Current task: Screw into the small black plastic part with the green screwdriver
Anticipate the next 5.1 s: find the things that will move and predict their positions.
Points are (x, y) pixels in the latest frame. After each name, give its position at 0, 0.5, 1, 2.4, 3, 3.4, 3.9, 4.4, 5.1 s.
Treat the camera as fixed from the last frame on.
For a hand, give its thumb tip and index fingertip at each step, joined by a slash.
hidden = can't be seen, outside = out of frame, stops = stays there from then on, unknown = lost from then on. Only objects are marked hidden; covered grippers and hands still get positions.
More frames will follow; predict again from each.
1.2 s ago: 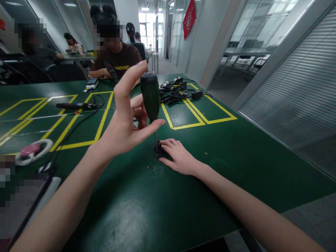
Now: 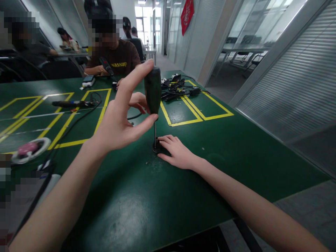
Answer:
left hand: (155, 121)/(154, 64) (159, 120)/(163, 68) (156, 117)/(151, 68) (152, 119)/(151, 67) (153, 119)/(151, 66) (158, 122)/(155, 66) (155, 120)/(153, 64) stops
right hand: (158, 155)/(155, 145) (158, 155)/(154, 146) (157, 155)/(155, 145) (157, 155)/(154, 145) (157, 149)/(154, 142) stops

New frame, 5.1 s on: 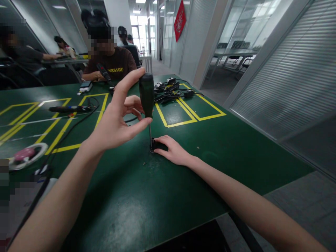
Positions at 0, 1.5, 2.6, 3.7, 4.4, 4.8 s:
left hand: (151, 124)/(144, 69) (150, 119)/(146, 72) (148, 118)/(150, 73) (148, 120)/(154, 73) (149, 118)/(155, 75) (151, 120)/(148, 69)

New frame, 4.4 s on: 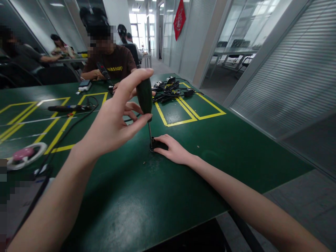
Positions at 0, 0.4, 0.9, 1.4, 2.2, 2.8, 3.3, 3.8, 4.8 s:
left hand: (148, 117)/(154, 73) (151, 119)/(147, 67) (152, 118)/(152, 67) (153, 120)/(151, 67) (150, 122)/(151, 69) (149, 120)/(148, 69) (151, 122)/(146, 67) (153, 121)/(146, 65) (156, 120)/(149, 65)

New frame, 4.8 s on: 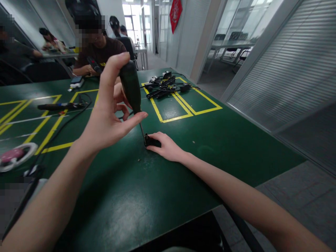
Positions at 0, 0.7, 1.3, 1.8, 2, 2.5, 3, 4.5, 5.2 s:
green-handled screwdriver: (132, 92) (133, 93) (134, 92) (134, 91) (134, 91) (128, 90) (134, 94) (133, 92) (126, 86)
small black plastic part: (151, 141) (152, 142) (153, 141) (152, 141) (152, 141) (152, 145) (152, 147) (150, 147) (150, 148)
left hand: (147, 117)/(132, 55) (146, 115)/(136, 56) (142, 115)/(135, 54) (143, 115)/(133, 54) (142, 115)/(129, 53) (144, 114)/(128, 49) (148, 117)/(136, 55) (149, 116)/(136, 53) (148, 118)/(127, 42)
right hand: (146, 148)/(143, 140) (147, 148)/(145, 143) (147, 148)/(145, 144) (147, 148)/(148, 146) (147, 148)/(149, 146) (146, 153)/(148, 148) (148, 155)/(145, 144) (146, 156)/(153, 147) (146, 159)/(151, 150)

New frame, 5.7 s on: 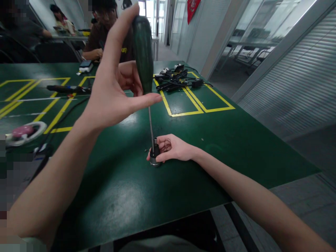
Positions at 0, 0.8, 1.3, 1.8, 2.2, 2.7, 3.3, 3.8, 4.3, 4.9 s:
green-handled screwdriver: (145, 64) (141, 70) (148, 72) (144, 73) (146, 74) (144, 77) (141, 79) (140, 82) (144, 81) (139, 81)
small black plastic part: (155, 155) (157, 162) (158, 163) stops
left hand: (162, 94)/(154, 6) (153, 96)/(141, 33) (145, 86)/(142, 35) (147, 80)/(138, 50) (146, 79)/(139, 44) (140, 67)/(141, 62) (146, 76)/(146, 63) (149, 83)/(150, 73) (146, 77)/(148, 74) (153, 83)/(141, 63)
right hand: (154, 164)/(153, 154) (160, 171)/(155, 160) (160, 172)/(156, 161) (161, 173)/(154, 161) stops

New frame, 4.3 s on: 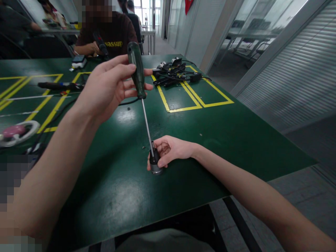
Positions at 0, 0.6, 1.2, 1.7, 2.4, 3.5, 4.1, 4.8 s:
left hand: (140, 70)/(142, 66) (148, 76)/(134, 53) (149, 79)/(139, 44) (136, 69)/(132, 44) (135, 68)/(135, 38) (136, 70)/(134, 35) (135, 67)/(133, 43) (137, 66)/(135, 33)

